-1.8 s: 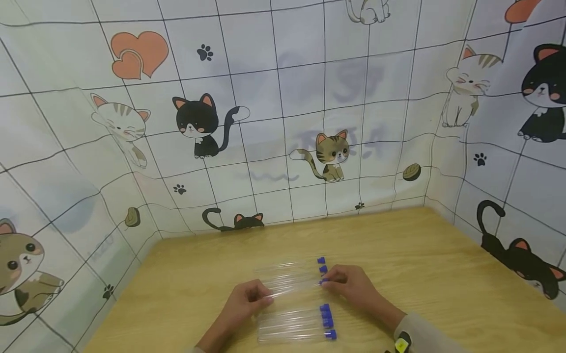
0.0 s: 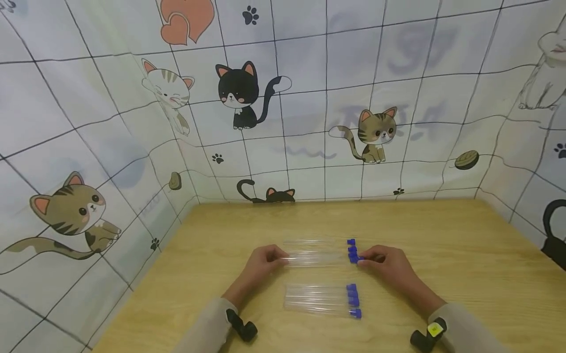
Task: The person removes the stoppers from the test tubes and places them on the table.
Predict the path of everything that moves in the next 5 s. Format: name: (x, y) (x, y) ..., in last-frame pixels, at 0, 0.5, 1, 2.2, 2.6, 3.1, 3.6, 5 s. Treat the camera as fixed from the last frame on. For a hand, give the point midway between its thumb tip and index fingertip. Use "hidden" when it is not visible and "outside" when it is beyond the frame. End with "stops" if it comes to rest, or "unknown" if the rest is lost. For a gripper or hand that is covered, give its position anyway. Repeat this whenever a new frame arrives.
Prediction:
left hand: (291, 260) (293, 263) (295, 267) (292, 270) (294, 278) (295, 281) (296, 281) (297, 287)
right hand: (362, 261) (362, 263) (362, 265) (361, 270) (357, 278) (356, 280) (355, 283) (354, 285)

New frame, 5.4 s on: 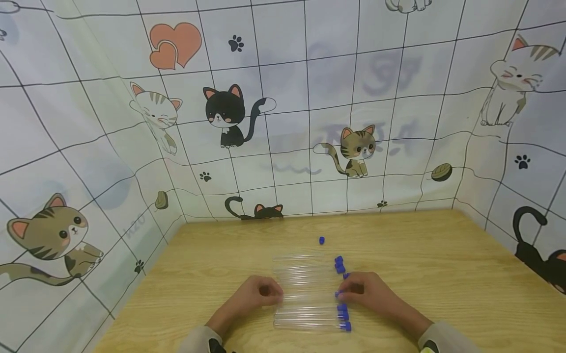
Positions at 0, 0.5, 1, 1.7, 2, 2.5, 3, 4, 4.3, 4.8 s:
clear test tube: (309, 296) (309, 287) (308, 281) (310, 280) (310, 280) (310, 284) (310, 284) (307, 281) stops
blue stopper: (340, 294) (340, 285) (338, 278) (340, 276) (340, 277) (340, 281) (340, 283) (348, 275) (350, 273) (350, 278)
left hand: (286, 298) (287, 292) (286, 285) (289, 288) stops
right hand: (343, 295) (343, 286) (339, 281) (342, 280) (342, 280) stops

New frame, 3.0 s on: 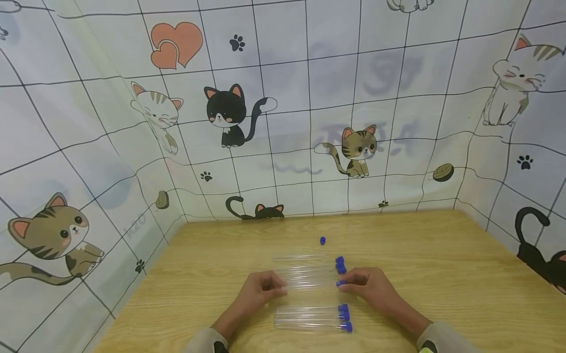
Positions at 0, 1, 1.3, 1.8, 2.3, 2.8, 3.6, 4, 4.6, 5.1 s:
blue stopper: (341, 283) (349, 276) (351, 273) (351, 279) (349, 284) stops

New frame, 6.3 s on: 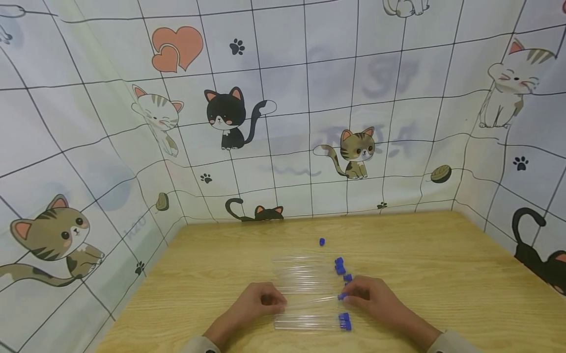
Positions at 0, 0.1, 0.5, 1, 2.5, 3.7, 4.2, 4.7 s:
clear test tube: (310, 300) (310, 296) (308, 289) (311, 289) (311, 291) (312, 290) (311, 289) (294, 283)
blue stopper: (342, 296) (342, 293) (339, 286) (341, 285) (341, 289) (342, 287) (342, 286) (375, 269)
left hand: (288, 306) (288, 302) (286, 293) (289, 294) (288, 293) (289, 295) (290, 294) (273, 280)
right hand: (347, 297) (348, 296) (344, 289) (344, 287) (345, 291) (345, 289) (346, 287) (373, 270)

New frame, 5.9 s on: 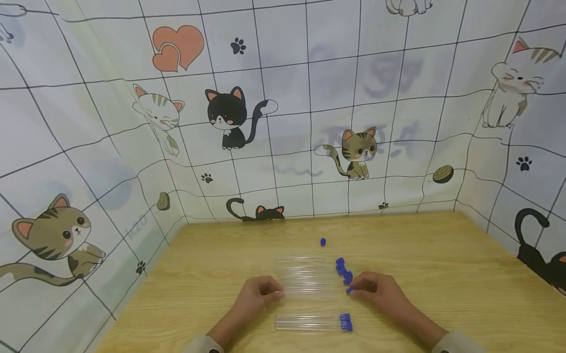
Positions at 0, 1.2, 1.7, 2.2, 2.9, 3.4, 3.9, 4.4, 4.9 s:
clear test tube: (309, 319) (309, 319) (309, 319) (309, 319) (309, 319) (309, 319) (310, 315) (309, 310) (310, 304)
blue stopper: (345, 318) (345, 318) (345, 318) (345, 318) (345, 318) (345, 318) (344, 315) (343, 308) (343, 303)
left hand: (287, 295) (288, 299) (289, 299) (286, 301) (285, 307) (283, 310) (284, 311) (286, 311) (287, 305)
right hand: (354, 291) (354, 288) (355, 286) (355, 295) (351, 310) (352, 310) (352, 309) stops

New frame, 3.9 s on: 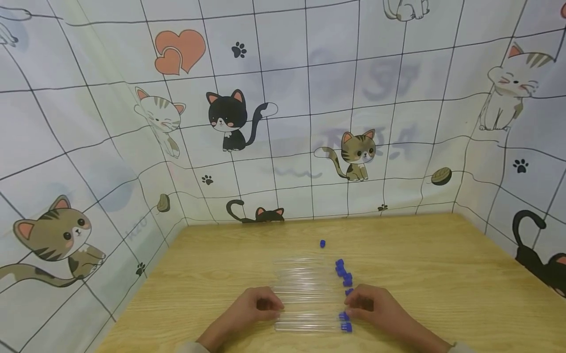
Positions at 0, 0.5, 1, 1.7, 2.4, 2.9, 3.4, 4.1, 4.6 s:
clear test tube: (310, 316) (309, 311) (310, 306) (311, 303) (313, 304) (313, 305) (312, 303) (313, 303) (295, 287)
blue stopper: (344, 316) (343, 309) (343, 304) (344, 300) (346, 299) (346, 299) (346, 301) (346, 300) (369, 282)
left hand: (285, 312) (286, 312) (287, 306) (288, 305) (290, 308) (290, 311) (289, 306) (290, 307) (274, 297)
right hand: (352, 310) (349, 310) (349, 307) (348, 302) (348, 302) (349, 300) (348, 304) (349, 303) (368, 286)

